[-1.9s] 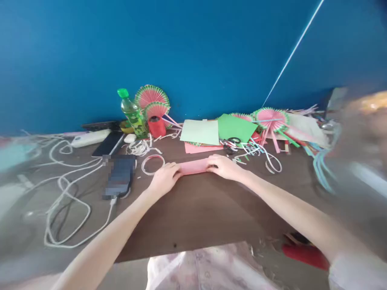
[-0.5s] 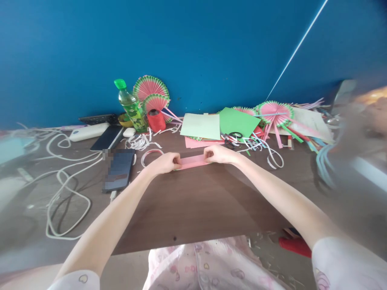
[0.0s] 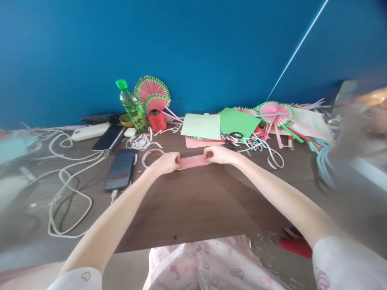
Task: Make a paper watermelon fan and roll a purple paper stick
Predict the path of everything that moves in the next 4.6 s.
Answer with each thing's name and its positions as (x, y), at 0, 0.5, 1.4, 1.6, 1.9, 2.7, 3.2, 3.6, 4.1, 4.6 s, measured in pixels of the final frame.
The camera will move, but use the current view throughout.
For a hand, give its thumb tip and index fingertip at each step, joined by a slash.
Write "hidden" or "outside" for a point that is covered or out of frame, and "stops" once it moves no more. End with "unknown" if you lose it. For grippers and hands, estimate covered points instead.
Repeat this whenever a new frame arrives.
left hand: (178, 167)/(177, 165) (178, 167)/(179, 165) (177, 167)/(192, 166) (178, 168)/(192, 166) (184, 166)/(187, 164) (178, 163)/(180, 164) (174, 163)/(179, 165) (175, 166)/(176, 169) (173, 175)/(182, 166) (180, 175)/(187, 164)
right hand: (207, 162)/(206, 161) (207, 162)/(207, 161) (206, 162)/(208, 160) (206, 161)/(206, 163) (205, 166)/(207, 164) (206, 159)/(206, 162) (207, 160)/(206, 163) (211, 161)/(209, 165) (215, 170)/(211, 174) (209, 172)/(201, 164)

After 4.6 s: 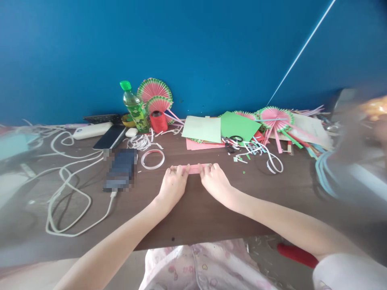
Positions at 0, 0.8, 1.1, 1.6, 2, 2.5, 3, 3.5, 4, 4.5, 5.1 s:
pink pleated paper with green edges: (193, 169) (193, 169) (193, 163) (194, 166) (193, 164) (193, 163) (193, 164) (194, 164) (194, 162) (194, 155) (191, 160)
left hand: (180, 177)/(187, 166) (181, 163)/(183, 163) (181, 161)/(183, 159) (183, 169)/(180, 170) (179, 163)/(180, 167) (182, 163)/(179, 165) (180, 164)/(179, 166) (176, 165)/(187, 167) (181, 161)/(182, 163) (182, 156)/(182, 161) (184, 158)/(184, 164)
right hand: (209, 175)/(200, 166) (205, 162)/(206, 165) (204, 161)/(200, 160) (206, 165)/(204, 167) (205, 161)/(204, 163) (206, 161)/(205, 162) (206, 162)/(207, 163) (205, 162)/(205, 164) (207, 158)/(207, 162) (205, 151)/(205, 154) (202, 157)/(202, 157)

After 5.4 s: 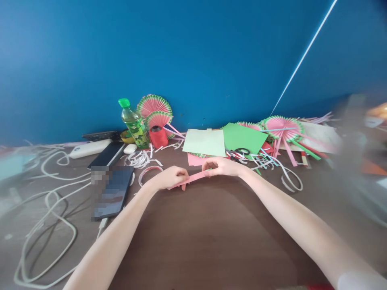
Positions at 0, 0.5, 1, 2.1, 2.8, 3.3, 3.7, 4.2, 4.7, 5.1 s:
pink pleated paper with green edges: (191, 179) (197, 181) stops
roll of white double-sided tape: (151, 176) (151, 176) (151, 176) (183, 160) (192, 164) (194, 169) (198, 169) (195, 166) (192, 169) (172, 152)
left hand: (190, 179)/(187, 186) (191, 181)/(191, 183) (188, 178)/(185, 176) (186, 162)/(192, 158) (198, 174)/(201, 157) (201, 174)/(203, 159) (198, 174)/(206, 164) (192, 166)/(202, 161) (191, 165)/(201, 162) (171, 157)/(178, 151)
right hand: (205, 176)/(204, 174) (212, 179)/(213, 177) (215, 179)/(216, 177) (199, 165)/(190, 157) (198, 165)/(186, 161) (198, 162)/(200, 165) (208, 150)/(213, 150) (206, 155)/(208, 144) (208, 163)/(207, 152) (208, 155)/(208, 153)

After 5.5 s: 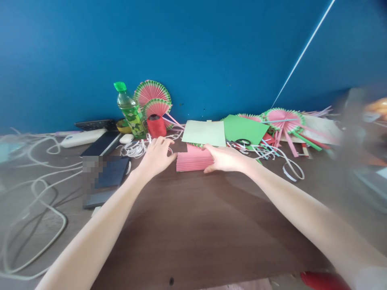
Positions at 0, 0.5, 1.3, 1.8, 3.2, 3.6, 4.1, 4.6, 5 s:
pink pleated paper with green edges: (197, 162) (196, 162) (194, 158) (199, 152) (199, 151) (198, 151) (196, 150) (200, 149) (201, 152)
left hand: (177, 154)/(174, 145) (185, 164)/(189, 160) (192, 168)/(192, 157) (192, 164)/(194, 167) (203, 170)/(207, 162) (204, 169)/(207, 160) (201, 163)/(205, 161) (203, 164)/(208, 160) (205, 166)/(209, 162)
right hand: (204, 173)/(202, 151) (208, 165)/(208, 158) (211, 152)/(208, 153) (211, 144)/(207, 140) (199, 162)/(193, 146) (198, 162)/(193, 146) (197, 161)/(192, 146) (202, 148)/(198, 143) (202, 149)/(198, 145)

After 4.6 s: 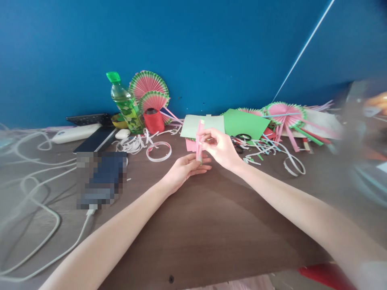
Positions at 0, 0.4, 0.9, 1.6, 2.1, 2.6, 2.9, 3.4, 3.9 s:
pink pleated paper with green edges: (200, 143) (201, 146) (200, 146) (204, 142) (199, 151) (203, 166) stops
roll of white double-sided tape: (158, 151) (158, 151) (158, 151) (158, 151) (161, 149) (186, 146) (192, 146) (191, 149) (189, 148)
left hand: (203, 159)/(207, 156) (205, 161)/(209, 157) (204, 162)/(209, 155) (207, 164)/(211, 158) (172, 156)/(167, 151) (189, 147)/(186, 147) (198, 157)/(195, 143) (195, 151)/(195, 143) (191, 148)/(191, 142)
right hand: (202, 142)/(198, 138) (201, 144)/(198, 140) (200, 146)/(201, 134) (203, 142)/(208, 131) (195, 152)/(201, 136) (200, 146)/(196, 139) (201, 146)/(193, 138) (200, 149)/(189, 146) (198, 150)/(193, 147)

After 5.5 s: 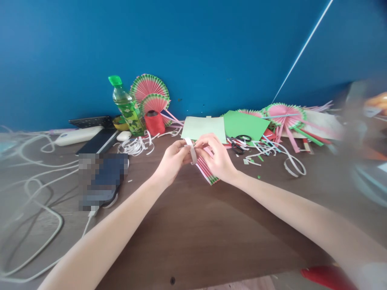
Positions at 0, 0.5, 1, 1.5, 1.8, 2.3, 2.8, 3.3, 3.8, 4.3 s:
roll of white double-sided tape: (191, 151) (192, 150) (187, 148) (187, 148) (188, 146) (186, 148) (179, 142) (192, 147) (195, 150) (178, 133)
left hand: (192, 146)/(193, 143) (195, 151)/(196, 142) (192, 149)/(192, 140) (196, 152)/(195, 140) (193, 152)/(196, 143) (191, 150)/(196, 143) (185, 146)/(190, 141) (195, 153)/(196, 134) (196, 150)/(204, 144) (178, 137)/(184, 127)
right hand: (199, 149)/(198, 152) (198, 149)/(192, 150) (197, 153)/(195, 158) (198, 150)/(195, 150) (198, 153)/(196, 154) (198, 149)/(198, 150) (195, 153)/(195, 154) (198, 146)/(205, 146) (201, 141)/(209, 140) (206, 130)/(209, 127)

